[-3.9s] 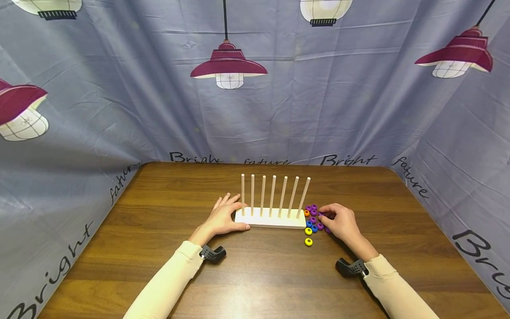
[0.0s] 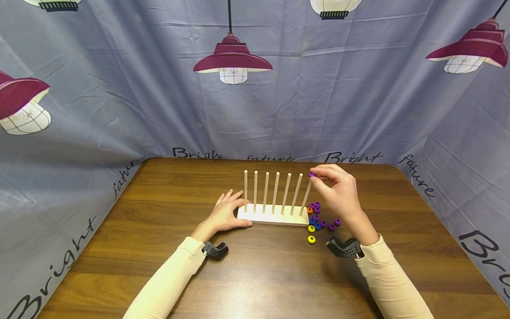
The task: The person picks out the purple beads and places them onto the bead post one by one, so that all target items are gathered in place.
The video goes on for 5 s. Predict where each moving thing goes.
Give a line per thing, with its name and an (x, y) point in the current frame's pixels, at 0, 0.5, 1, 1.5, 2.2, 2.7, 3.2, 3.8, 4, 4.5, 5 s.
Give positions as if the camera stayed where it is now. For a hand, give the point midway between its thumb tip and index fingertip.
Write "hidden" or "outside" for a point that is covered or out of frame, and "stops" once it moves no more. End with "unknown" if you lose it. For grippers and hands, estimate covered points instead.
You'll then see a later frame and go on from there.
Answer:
purple bead: (312, 175) (312, 176) (312, 177) (300, 213) stops
right hand: (317, 175) (317, 175) (317, 176) (319, 177) (336, 193) (347, 212) (348, 216) (345, 219) stops

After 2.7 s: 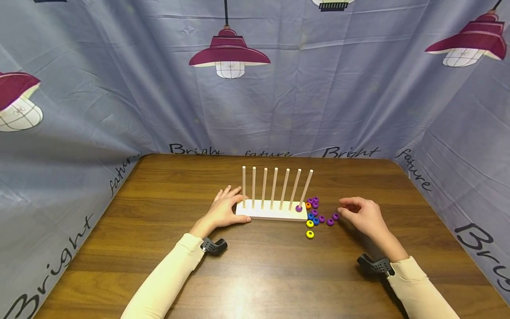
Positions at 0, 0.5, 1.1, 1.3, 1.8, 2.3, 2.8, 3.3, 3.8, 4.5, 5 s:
purple bead: (335, 216) (335, 216) (335, 216) (336, 216) (335, 216) (336, 216) (336, 216) (336, 215) (335, 213) (328, 195) (328, 190)
right hand: (345, 207) (347, 211) (343, 214) (343, 215) (343, 215) (341, 216) (341, 218) (341, 216) (340, 214) (333, 196) (332, 191)

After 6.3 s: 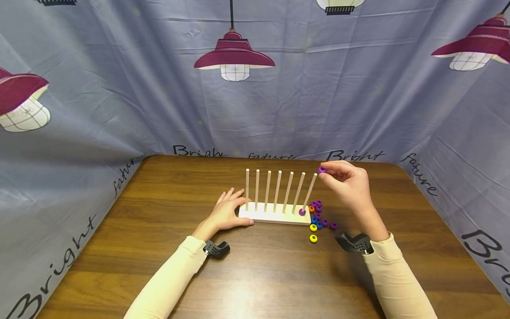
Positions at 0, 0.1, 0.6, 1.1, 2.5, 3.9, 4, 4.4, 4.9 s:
purple bead: (322, 170) (320, 170) (316, 173) (315, 176) (304, 208) stops
right hand: (327, 171) (325, 170) (321, 173) (319, 176) (319, 178) (328, 185) (330, 187) (327, 193) (327, 198)

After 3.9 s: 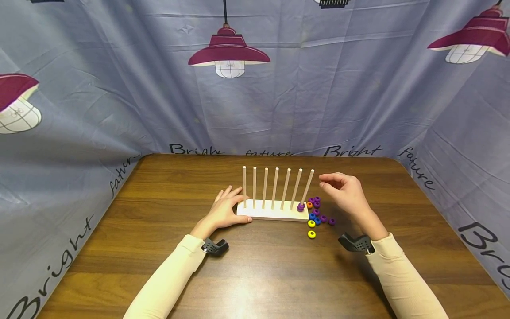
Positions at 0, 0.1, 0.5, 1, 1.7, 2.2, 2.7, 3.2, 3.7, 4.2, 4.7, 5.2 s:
purple bead: (317, 199) (317, 199) (317, 199) (317, 199) (317, 198) (316, 198) (319, 196) (319, 193) (317, 185) (315, 180) (317, 169) (315, 166)
right hand: (326, 181) (327, 183) (325, 189) (325, 195) (324, 199) (323, 199) (325, 196) (323, 193) (322, 186) (320, 180) (322, 169) (321, 167)

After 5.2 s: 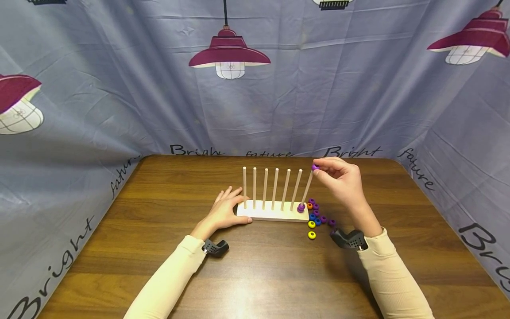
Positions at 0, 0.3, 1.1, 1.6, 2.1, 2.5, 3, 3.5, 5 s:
purple bead: (315, 167) (315, 168) (310, 177) (309, 179) (307, 184) (302, 203) stops
right hand: (321, 168) (320, 168) (314, 176) (313, 179) (312, 180) (312, 180) (318, 180) (322, 190) (317, 201)

